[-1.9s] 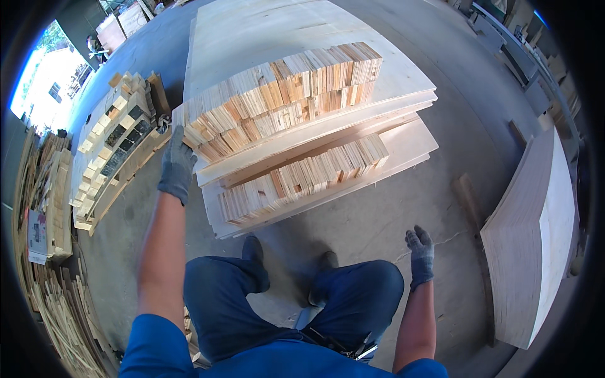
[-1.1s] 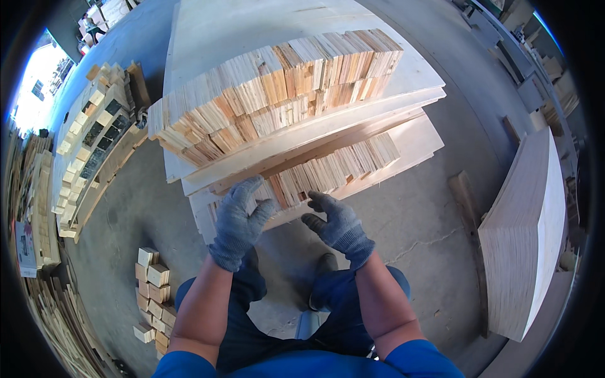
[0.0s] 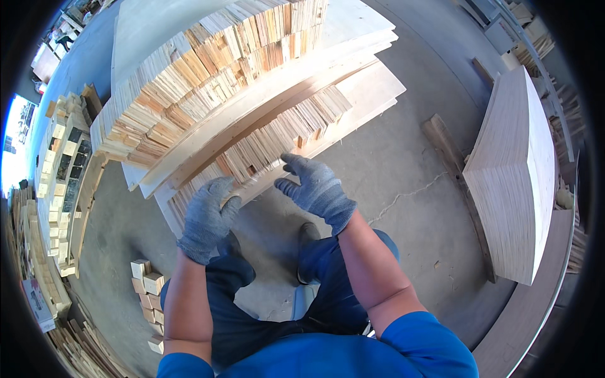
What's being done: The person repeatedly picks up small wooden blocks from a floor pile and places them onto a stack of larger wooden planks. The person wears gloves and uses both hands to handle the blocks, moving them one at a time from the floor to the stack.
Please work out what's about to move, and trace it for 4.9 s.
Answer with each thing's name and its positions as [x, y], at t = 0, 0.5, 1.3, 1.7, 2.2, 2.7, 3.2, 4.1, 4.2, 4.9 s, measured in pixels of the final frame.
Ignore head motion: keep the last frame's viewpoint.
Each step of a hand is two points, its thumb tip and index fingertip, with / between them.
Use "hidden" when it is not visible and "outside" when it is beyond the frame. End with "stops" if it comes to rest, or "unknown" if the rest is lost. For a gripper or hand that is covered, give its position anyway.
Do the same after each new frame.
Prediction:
bundle of pale wooden slats: [194, 192] [194, 192] [194, 192] [194, 192] [194, 192] [194, 192] [200, 203] [207, 200] [206, 201] [175, 187]
small bundle of wooden slats with a brown edge: [250, 156] [250, 156] [250, 156] [250, 156] [250, 156] [250, 156] [257, 163] [254, 165] [254, 165] [245, 132]
bundle of pale wooden slats: [313, 116] [313, 116] [313, 116] [313, 116] [313, 116] [313, 116] [321, 125] [315, 128] [314, 127] [328, 87]
left hand: [237, 199]/[231, 181] [222, 197]/[220, 182] [215, 197]/[207, 180] [159, 215]/[149, 205] [190, 214]/[189, 207] [196, 210]/[190, 202] [196, 214]/[181, 202] [187, 211]/[185, 202] [185, 213]/[184, 204] [152, 199]/[153, 184]
right hand: [280, 182]/[286, 157] [297, 170]/[306, 145] [304, 164]/[315, 140] [353, 119]/[374, 113] [343, 107]/[354, 102] [340, 107]/[346, 103] [350, 109]/[352, 106] [344, 103]/[343, 100] [344, 104]/[341, 103] [373, 63]/[367, 59]

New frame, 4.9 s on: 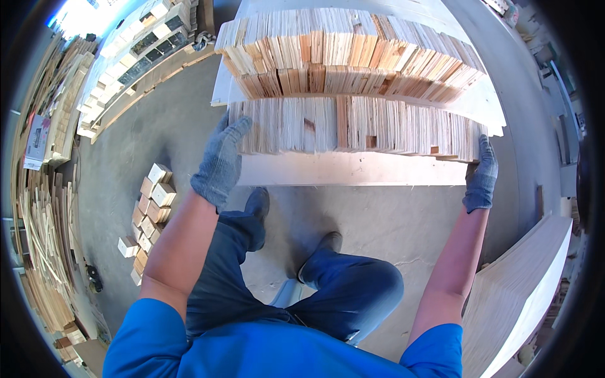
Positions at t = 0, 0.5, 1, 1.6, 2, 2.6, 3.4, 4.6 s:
bundle of pale wooden slats: [284, 125] [291, 138] [303, 145] [297, 156] [303, 152] [300, 143] [289, 152] [289, 152]
small bundle of wooden slats with a brown edge: [372, 125] [360, 131] [368, 143] [366, 151] [367, 152] [362, 158] [350, 150] [350, 150]
bundle of pale wooden slats: [444, 135] [431, 135] [434, 140] [431, 147] [433, 149] [427, 147] [411, 154] [411, 154]
left hand: [246, 119]/[252, 108] [236, 127]/[242, 115] [238, 128]/[242, 116] [245, 132]/[247, 118] [244, 134]/[248, 121] [246, 151]/[247, 141] [252, 152]/[241, 137] [330, 171]/[327, 124]
right hand: [484, 140]/[479, 133] [461, 130]/[456, 123] [462, 132]/[459, 126] [462, 138]/[459, 133] [464, 142]/[460, 137] [453, 146]/[451, 144] [446, 153]/[458, 156] [329, 192]/[340, 175]

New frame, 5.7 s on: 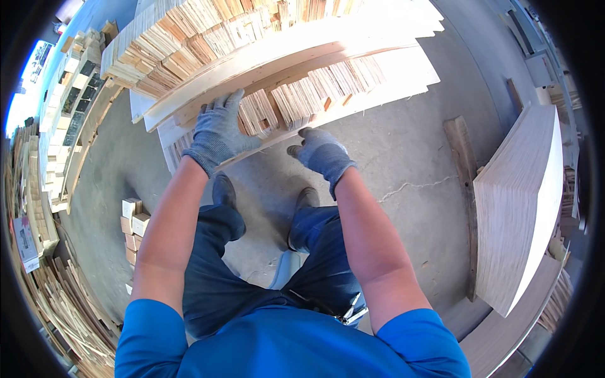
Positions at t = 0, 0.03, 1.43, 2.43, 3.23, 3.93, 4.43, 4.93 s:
small bundle of wooden slats with a brown edge: [255, 112] [256, 112] [321, 155] [316, 141] [318, 141] [317, 140] [339, 135] [345, 132]
left hand: [254, 139]/[238, 91] [255, 139]/[239, 90] [320, 177]/[307, 124] [293, 140]/[288, 126] [299, 141]/[297, 127] [295, 139]/[297, 126] [289, 140]/[284, 130] [319, 122]/[306, 70]
right hand: [293, 150]/[306, 136] [295, 149]/[308, 136] [342, 136]/[330, 147] [337, 122]/[325, 124] [336, 122]/[326, 123] [335, 123]/[324, 122] [358, 123]/[345, 118] [363, 120]/[351, 117]

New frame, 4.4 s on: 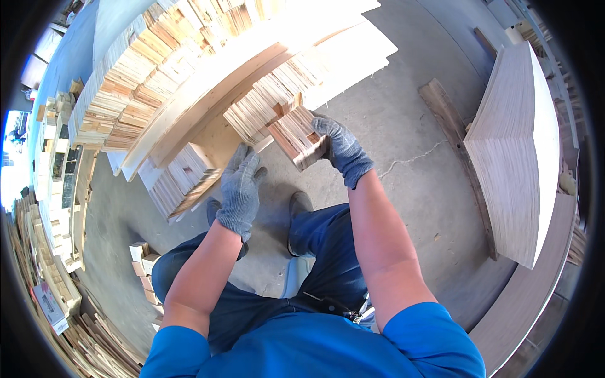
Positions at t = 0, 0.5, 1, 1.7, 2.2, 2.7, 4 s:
small bundle of wooden slats with a brown edge: [299, 137] [304, 132] [303, 131] [304, 128] [300, 126] [301, 126] [327, 115]
bundle of pale wooden slats: [274, 94] [274, 94] [293, 78] [293, 77] [293, 77] hidden [287, 81]
left hand: [252, 156]/[248, 146] [274, 131]/[245, 84] [267, 87]/[256, 77] stops
right hand: [314, 119]/[306, 117] [320, 114]/[312, 114] [316, 113]/[309, 115] [320, 109]/[312, 111] [316, 108]/[309, 109] [316, 108]/[310, 111] [345, 100]/[336, 105]

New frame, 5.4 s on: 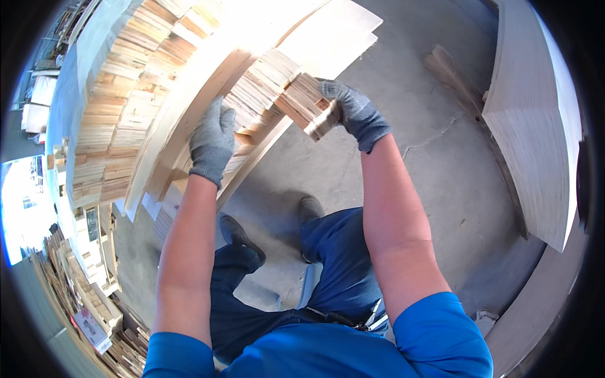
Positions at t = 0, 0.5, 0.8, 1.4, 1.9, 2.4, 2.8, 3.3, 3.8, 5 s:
small bundle of wooden slats with a brown edge: [308, 105] [335, 117] [328, 141] [239, 201] [249, 180] [239, 182] [239, 183] [251, 194] [251, 202] [247, 190]
bundle of pale wooden slats: [260, 88] [270, 84] [263, 96] [263, 96] [263, 96] [263, 96] [263, 96] [263, 96] [252, 111] [222, 131]
left hand: [231, 111]/[221, 98] [238, 105]/[227, 97] [221, 104]/[201, 90] [144, 244]/[143, 237] [161, 227]/[147, 219] [173, 226]/[157, 214] [177, 221]/[163, 203] [221, 173]/[214, 152] [233, 170]/[219, 147] [186, 160]/[166, 143]
right hand: [324, 84]/[316, 85] [345, 101]/[331, 94] [334, 134]/[318, 115] [228, 197]/[231, 180] [242, 178]/[243, 169] [236, 181]/[235, 172] [238, 178]/[240, 170] [249, 181]/[252, 178] [248, 184]/[251, 183] [246, 177]/[253, 177]

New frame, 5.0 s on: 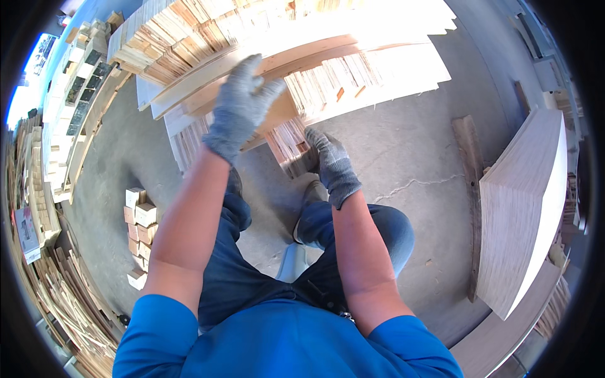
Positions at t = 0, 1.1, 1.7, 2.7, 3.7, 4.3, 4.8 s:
bundle of pale wooden slats: [193, 142] [193, 142] [202, 137] [223, 127] [229, 125] stops
small bundle of wooden slats with a brown edge: [291, 146] [281, 115] [279, 103] stops
left hand: [283, 84]/[263, 60] [187, 134]/[169, 124] [196, 137]/[199, 135] [199, 133]/[202, 130] [208, 133]/[195, 126] [206, 133]/[190, 125] [205, 134]/[190, 126]
right hand: [311, 131]/[306, 137] [294, 122]/[289, 129] [288, 112]/[286, 119] [287, 111]/[284, 121] [341, 107]/[317, 59] [338, 101]/[314, 63] [335, 102]/[314, 64]

